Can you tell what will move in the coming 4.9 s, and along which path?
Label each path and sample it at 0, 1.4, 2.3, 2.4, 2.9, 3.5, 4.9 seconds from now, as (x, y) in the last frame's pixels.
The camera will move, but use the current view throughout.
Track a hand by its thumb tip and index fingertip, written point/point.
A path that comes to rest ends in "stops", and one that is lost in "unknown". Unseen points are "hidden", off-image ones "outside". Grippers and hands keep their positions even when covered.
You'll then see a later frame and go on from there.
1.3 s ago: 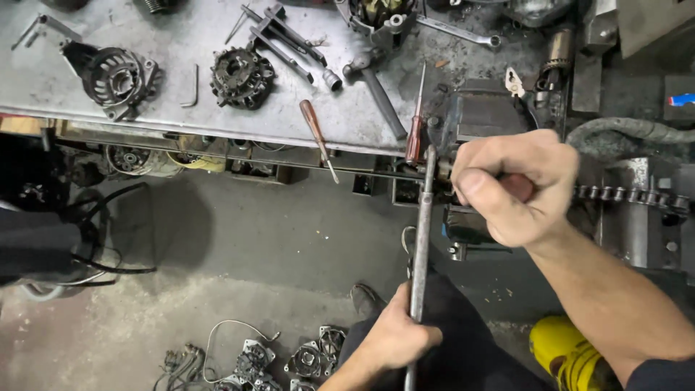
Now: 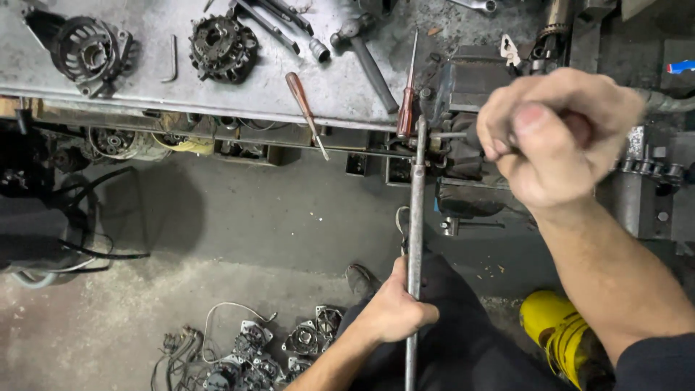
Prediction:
long steel wrench: (416, 252) (413, 211) (416, 214) (413, 203) (420, 189) (418, 245) (419, 202)
screwdriver with black and red handle: (516, 131) (506, 111) (446, 132) (445, 124) (456, 122) (478, 173) (503, 139)
left hand: (426, 311)/(422, 269) (421, 278)/(418, 227) (420, 267)/(416, 231) (419, 257)/(413, 218) (419, 231)/(418, 186) (433, 304)/(414, 270) (423, 251)/(421, 217)
right hand: (524, 112)/(521, 131) (582, 134)/(588, 145) (477, 185)/(485, 194) (475, 184)/(486, 192) (492, 178)/(498, 185) (486, 201)/(498, 215) (572, 182)/(577, 183)

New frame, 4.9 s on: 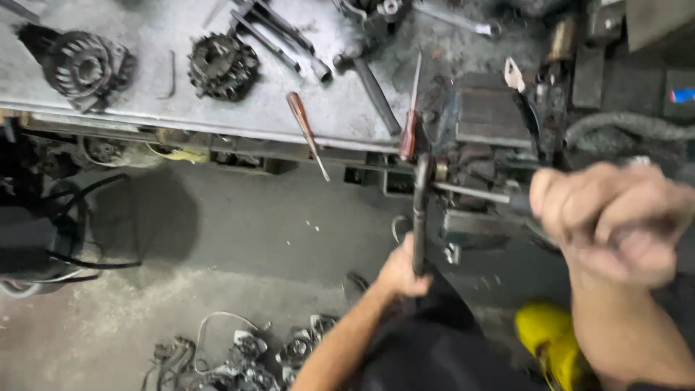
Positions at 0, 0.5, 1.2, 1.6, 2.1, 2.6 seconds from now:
long steel wrench: (419, 230) (412, 248) (419, 253) (415, 243) (415, 250) (375, 246)
screwdriver with black and red handle: (519, 202) (530, 170) (542, 248) (589, 287) (541, 286) (570, 355)
left hand: (422, 281)/(420, 246) (418, 309)/(419, 259) (425, 300)/(417, 273) (418, 275)/(424, 250) (424, 307)/(425, 269) (409, 281)/(404, 268)
right hand: (592, 258)/(597, 259) (618, 202)/(648, 199) (652, 267)/(649, 279) outside (647, 324)/(645, 333) (550, 360)/(551, 349)

